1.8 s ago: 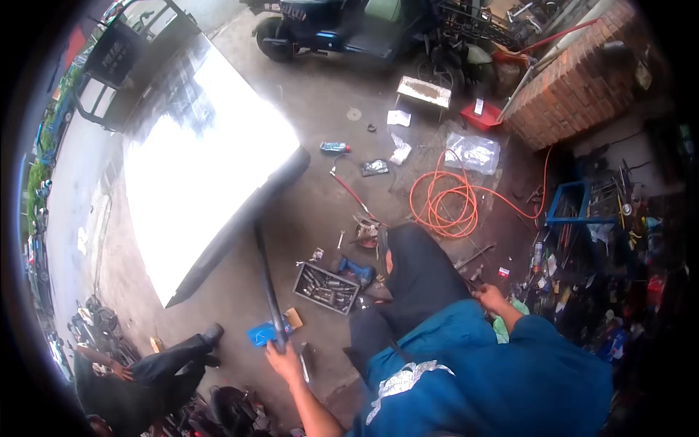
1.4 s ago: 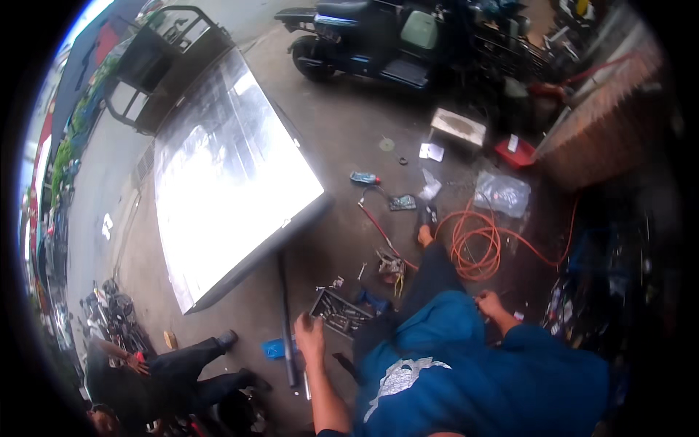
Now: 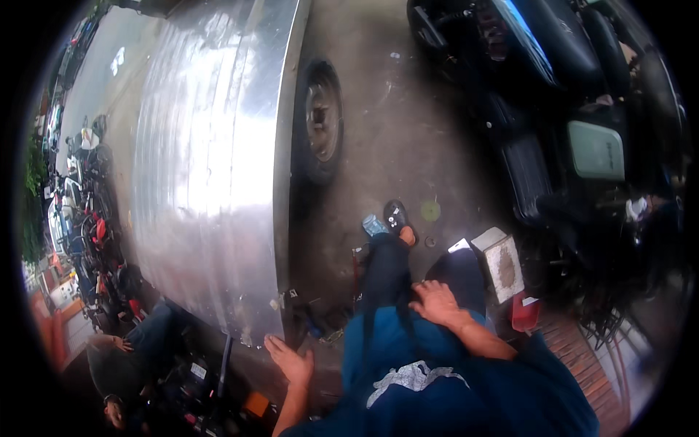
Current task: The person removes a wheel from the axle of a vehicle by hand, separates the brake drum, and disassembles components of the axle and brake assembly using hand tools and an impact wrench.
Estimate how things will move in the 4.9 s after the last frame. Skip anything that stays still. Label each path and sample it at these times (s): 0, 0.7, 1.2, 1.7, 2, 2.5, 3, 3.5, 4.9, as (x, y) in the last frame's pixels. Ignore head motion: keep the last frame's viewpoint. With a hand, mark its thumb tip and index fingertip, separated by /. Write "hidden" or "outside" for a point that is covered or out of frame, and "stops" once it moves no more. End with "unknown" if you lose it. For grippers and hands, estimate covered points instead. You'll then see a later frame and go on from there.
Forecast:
left hand: (310, 348)/(271, 335) (326, 224)/(320, 229) (298, 178)/(271, 187) (298, 167)/(268, 175) (298, 157)/(263, 165) stops
right hand: (418, 303)/(421, 284) (408, 147)/(407, 140) (320, 112)/(325, 128) (316, 118)/(320, 117) (317, 116)/(320, 111) (318, 120)/(320, 110) (317, 117)/(322, 112) (317, 125)/(320, 109) (321, 124)/(322, 108)

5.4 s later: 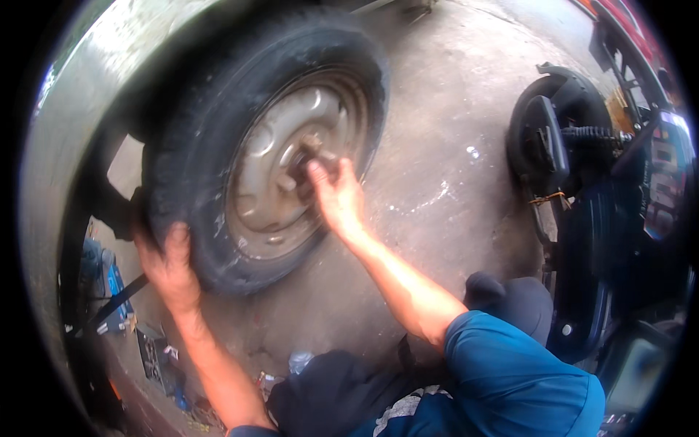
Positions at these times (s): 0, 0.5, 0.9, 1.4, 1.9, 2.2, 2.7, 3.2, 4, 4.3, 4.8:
wheel with black tire and steel rim: (284, 160) (274, 175) (281, 171) (284, 187) (248, 191) (267, 169) (277, 160) (276, 162) (273, 168) (275, 168) (280, 161)
small axle nut: (324, 165) hidden hidden hidden hidden (330, 299) stops
left hand: (178, 222)/(140, 193) (174, 214)/(141, 186) (158, 203)/(129, 185) (171, 205)/(150, 185) (182, 213)/(148, 182) (193, 183)/(140, 152) (179, 182)/(142, 154) (162, 191)/(137, 171) (140, 203)/(133, 190) (159, 209)/(138, 183) (134, 245)/(130, 211)
right hand: (314, 164)/(326, 159) (367, 243)/(369, 245) (441, 263)/(459, 256) (456, 308)/(464, 299) (332, 306)/(331, 292) (400, 137)/(384, 145) (386, 124)/(364, 124) (384, 122)/(362, 122) (385, 131)/(363, 131) (386, 125)/(364, 128) (393, 124)/(369, 128)

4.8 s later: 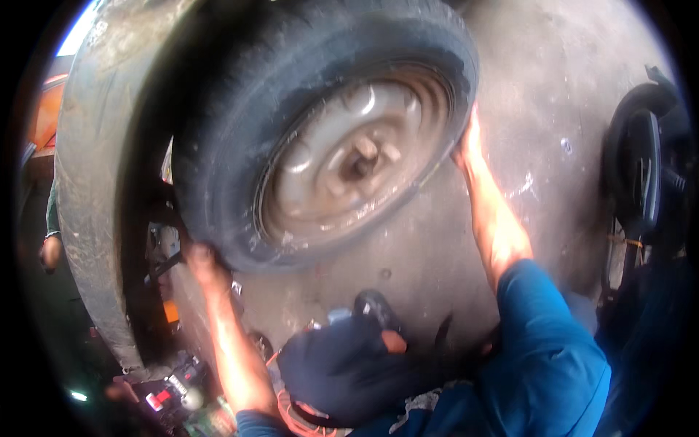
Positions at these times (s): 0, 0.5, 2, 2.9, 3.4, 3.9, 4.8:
left hand: (193, 248)/(190, 208) (192, 233)/(191, 205) (193, 223)/(196, 193) (181, 218)/(184, 189) (175, 243)/(187, 209) (183, 229)/(192, 199) (172, 240)/(188, 205)
right hand: (479, 102)/(453, 100) (471, 100)/(444, 98) (467, 98)/(446, 98) (466, 86)/(443, 84) (473, 104)/(448, 100) (479, 104)/(457, 100) (474, 94)/(452, 91)

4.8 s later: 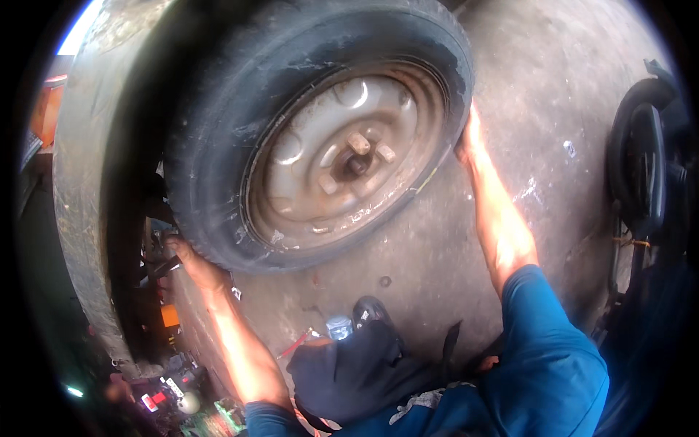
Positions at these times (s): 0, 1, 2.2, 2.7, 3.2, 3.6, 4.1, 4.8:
left hand: (162, 237)/(181, 203) (279, 244)/(294, 229) (196, 430)/(204, 406) (140, 386)/(154, 354) (174, 323)/(195, 305) unknown
right hand: (475, 95)/(453, 93) outside (432, 364)/(433, 362) (635, 369)/(611, 359) unknown

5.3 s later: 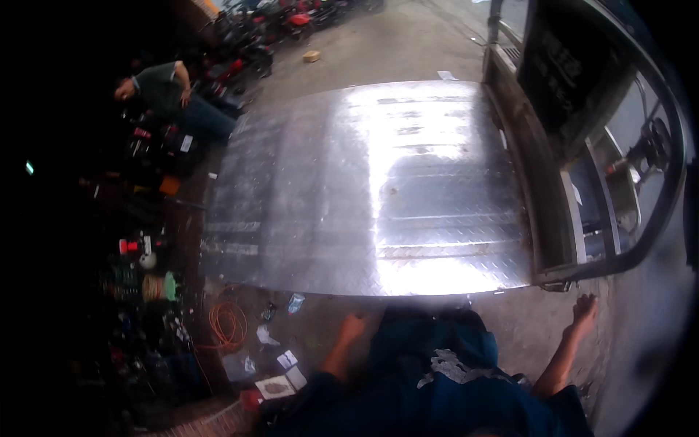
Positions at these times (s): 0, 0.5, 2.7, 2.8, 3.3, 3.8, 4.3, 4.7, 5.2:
left hand: (368, 317)/(361, 315) (364, 322)/(357, 320) (631, 166)/(621, 132) (641, 168)/(632, 130) (647, 253)/(639, 198) (630, 235)/(617, 214) (625, 223)/(613, 212) (624, 225)/(608, 225) (640, 254)/(643, 255)
right hand: (595, 299)/(590, 294) (622, 247)/(617, 243) (614, 218)/(612, 220) (616, 220)/(614, 222) (603, 237)/(596, 233) (601, 199)/(598, 201) (588, 196)/(592, 198) (588, 210)/(589, 208) (606, 189)/(596, 194)

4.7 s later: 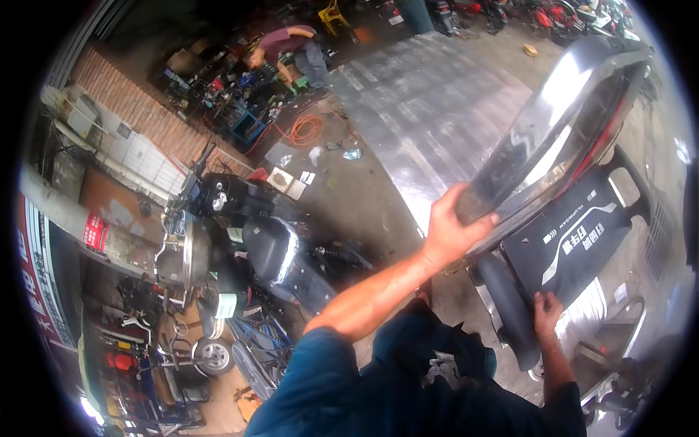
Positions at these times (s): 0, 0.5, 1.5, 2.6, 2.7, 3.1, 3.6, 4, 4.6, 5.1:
left hand: (494, 218)/(479, 191) (476, 264)/(466, 238) (528, 333)/(521, 328) (533, 310)/(523, 316) (528, 302)/(525, 310) (519, 311)/(521, 315) (505, 312)/(517, 312) (526, 310)/(526, 311) (521, 334)/(516, 323) (521, 329)/(516, 321)
right hand: (537, 298)/(540, 304) (568, 312)/(560, 310) (543, 344)/(537, 349) (541, 342)/(537, 347) (537, 338)/(535, 341) (529, 330)/(536, 329) (525, 329)/(531, 326) (525, 336)/(535, 329) (530, 347)/(532, 354) (527, 348)/(530, 350)

